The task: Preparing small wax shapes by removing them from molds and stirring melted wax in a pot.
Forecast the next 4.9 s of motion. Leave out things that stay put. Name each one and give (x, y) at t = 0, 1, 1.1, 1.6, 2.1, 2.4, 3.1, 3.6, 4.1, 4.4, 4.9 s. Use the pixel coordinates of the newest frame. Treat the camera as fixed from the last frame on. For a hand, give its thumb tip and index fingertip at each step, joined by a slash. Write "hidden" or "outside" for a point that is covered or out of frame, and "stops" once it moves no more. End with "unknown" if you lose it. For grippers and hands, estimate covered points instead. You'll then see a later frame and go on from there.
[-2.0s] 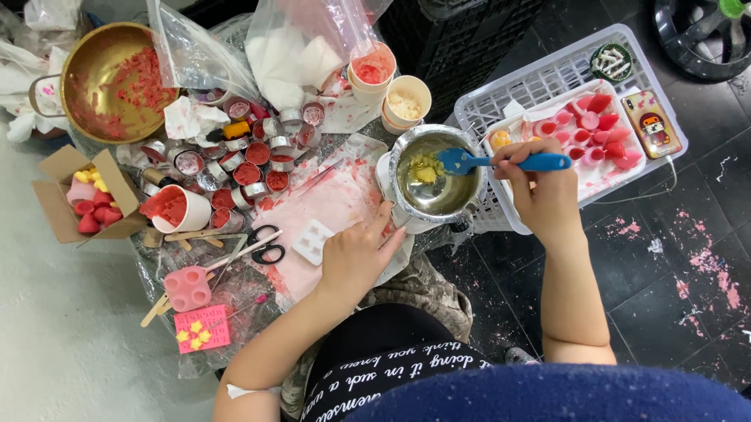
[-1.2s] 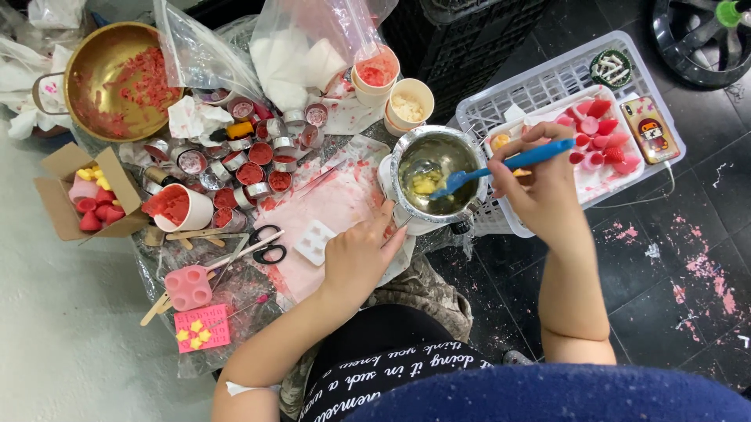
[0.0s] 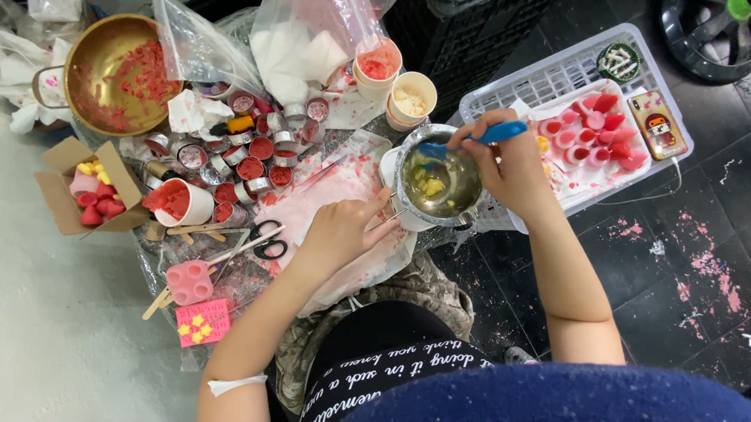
blue silicone spatula: (472, 140) (504, 161) (503, 169) (482, 179) (505, 168) (485, 164) (502, 165) (493, 156) (490, 161) (498, 188) (487, 165)
right hand: (469, 142)/(478, 132) (507, 154)/(503, 169) (507, 157)/(508, 170) (488, 158)/(483, 176) (499, 145)/(494, 169) (489, 141)/(481, 165) (498, 137)/(489, 163) (482, 132)/(479, 159) (482, 175)/(484, 164) (489, 184)/(497, 184) (489, 164)/(495, 149)

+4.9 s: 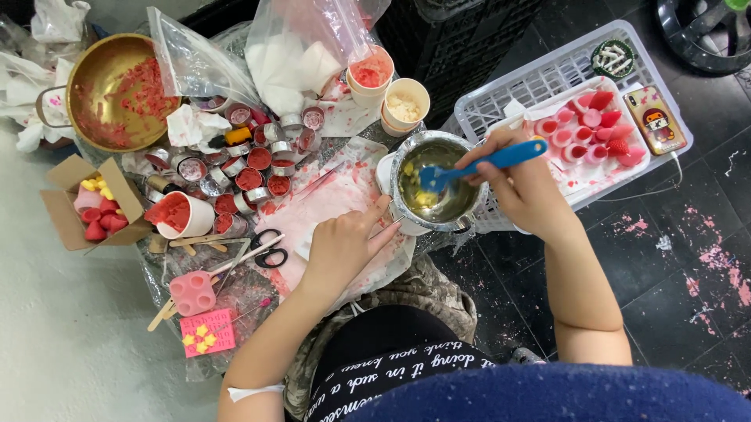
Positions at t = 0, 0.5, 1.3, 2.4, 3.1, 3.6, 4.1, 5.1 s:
blue silicone spatula: (482, 164) (467, 157) (499, 168) (463, 142) (481, 177) (520, 161) (514, 155) (572, 156)
right hand: (484, 163)/(489, 148) (463, 151)/(464, 144) (487, 169)/(487, 169) (459, 138)/(464, 134) (474, 182)/(468, 177) (534, 150)/(524, 150) (552, 138)/(548, 145) (606, 119)/(586, 146)

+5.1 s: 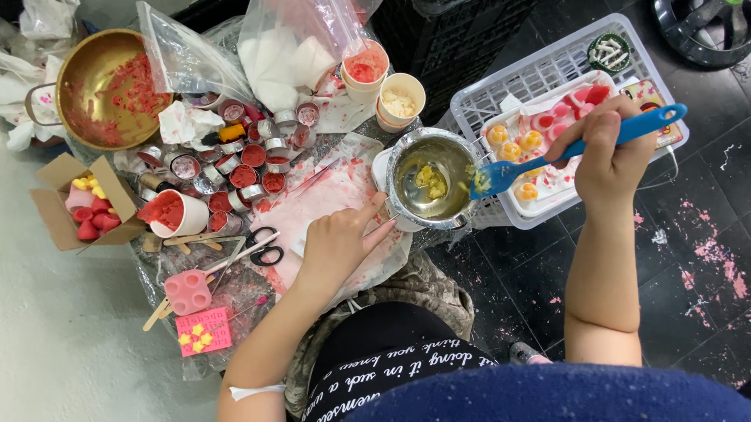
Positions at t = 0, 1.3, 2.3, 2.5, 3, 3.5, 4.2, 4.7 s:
blue silicone spatula: (573, 149) (573, 173) (583, 192) (589, 184) (577, 207) (566, 170) (513, 170) (503, 153)
right hand: (607, 112)/(586, 139) (619, 144)/(605, 150) (659, 195)/(641, 184) (656, 192)/(642, 180) (644, 223)/(626, 208) (608, 177)/(611, 161) (499, 164)/(520, 162) (503, 167)/(523, 152)

